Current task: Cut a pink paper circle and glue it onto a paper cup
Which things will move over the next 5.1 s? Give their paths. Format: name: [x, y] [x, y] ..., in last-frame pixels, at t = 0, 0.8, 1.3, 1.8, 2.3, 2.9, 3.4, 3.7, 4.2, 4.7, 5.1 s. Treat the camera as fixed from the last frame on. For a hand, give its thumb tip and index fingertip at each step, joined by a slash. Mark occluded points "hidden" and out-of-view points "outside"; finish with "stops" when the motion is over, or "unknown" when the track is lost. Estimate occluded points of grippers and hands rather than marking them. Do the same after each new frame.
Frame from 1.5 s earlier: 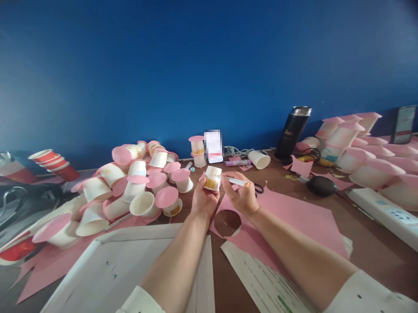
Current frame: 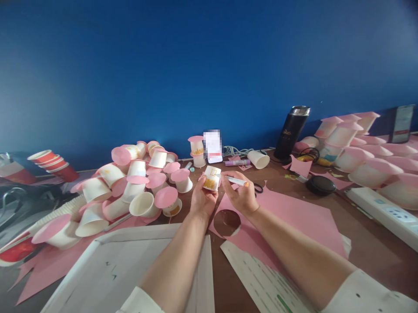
white marker with orange end: [237, 181] [238, 180] [237, 180] [239, 180] [237, 180] [244, 170] [237, 174] [235, 175] [238, 181] stops
left hand: [206, 176]/[204, 174] [208, 177]/[206, 173] [207, 176]/[205, 174] [207, 176]/[204, 172] [208, 177]/[205, 173] [207, 176]/[207, 173] [210, 173]/[216, 172] [224, 179]/[221, 174] [216, 178]/[214, 177] stops
right hand: [224, 179]/[222, 176] [225, 178]/[222, 174] [225, 178]/[222, 174] [227, 177]/[224, 172] [225, 178]/[222, 176] [234, 167]/[232, 163] [228, 170]/[226, 166] [226, 171]/[227, 167] [226, 176]/[221, 172] stops

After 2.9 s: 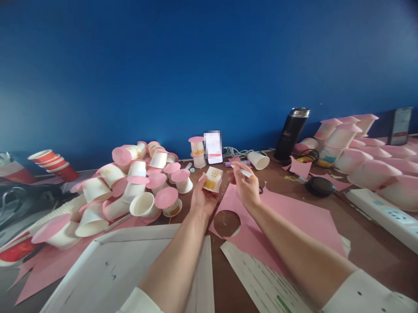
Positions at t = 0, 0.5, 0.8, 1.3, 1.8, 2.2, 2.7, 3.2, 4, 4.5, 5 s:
white marker with orange end: [244, 171] [237, 175] [235, 176] [238, 182] [237, 181] [236, 180] [235, 180] [234, 181] [233, 183] [239, 178] [239, 179]
left hand: [208, 176]/[207, 173] [211, 174]/[216, 173] [224, 180]/[221, 175] [216, 179]/[214, 177] stops
right hand: [235, 168]/[232, 164] [228, 170]/[226, 167] [227, 172]/[227, 168] [227, 177]/[222, 173] [226, 177]/[222, 173] [226, 177]/[222, 174] [225, 178]/[221, 174] [225, 178]/[221, 175] [224, 180]/[219, 178] [229, 175]/[225, 172] [228, 176]/[224, 173]

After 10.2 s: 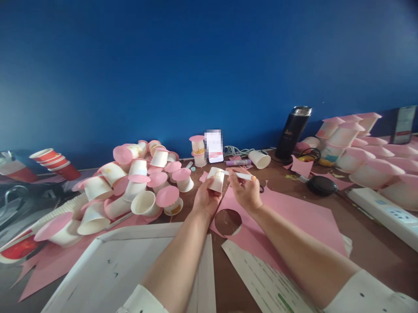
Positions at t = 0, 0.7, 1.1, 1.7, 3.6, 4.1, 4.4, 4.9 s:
white paper cup with orange drawings: [216, 180] [216, 179] [216, 179] [217, 180] [214, 178] [215, 177] [219, 176] [231, 168]
white marker with orange end: [242, 176] [240, 177] [239, 178] [240, 178] [244, 175] [230, 175] [232, 178] hidden
left hand: [215, 178]/[212, 174] [215, 178]/[213, 174] [215, 178]/[213, 175] [216, 178]/[213, 174] [212, 176]/[211, 172] [212, 175]/[212, 172] [215, 175]/[218, 172] [242, 188]/[244, 182]
right hand: [232, 173]/[227, 170] [230, 174]/[226, 171] [228, 175]/[224, 174] [230, 174]/[225, 170] [233, 169]/[229, 166] [224, 173]/[224, 169] [222, 179]/[220, 169] [238, 169]/[225, 165]

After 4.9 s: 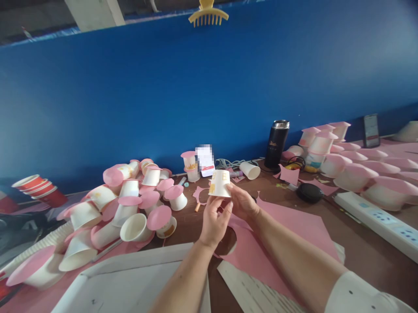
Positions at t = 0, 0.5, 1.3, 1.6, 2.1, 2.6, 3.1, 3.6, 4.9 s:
white paper cup with orange drawings: [220, 183] [221, 189] [216, 184] [214, 188] [205, 181] [206, 182] stops
white marker with orange end: hidden hidden hidden [227, 187] [235, 189] [225, 196] stops
left hand: [232, 203]/[233, 197] [241, 214]/[232, 199] [226, 200]/[226, 189] [222, 202]/[225, 196] [208, 189]/[215, 195] [207, 188]/[209, 191] stops
right hand: [227, 185]/[215, 180] [229, 184]/[212, 192] [222, 183]/[216, 179] [221, 185]/[216, 180] [227, 185]/[226, 176] [217, 195]/[212, 187] [216, 194]/[211, 187] [217, 193]/[212, 185] [219, 192]/[214, 184]

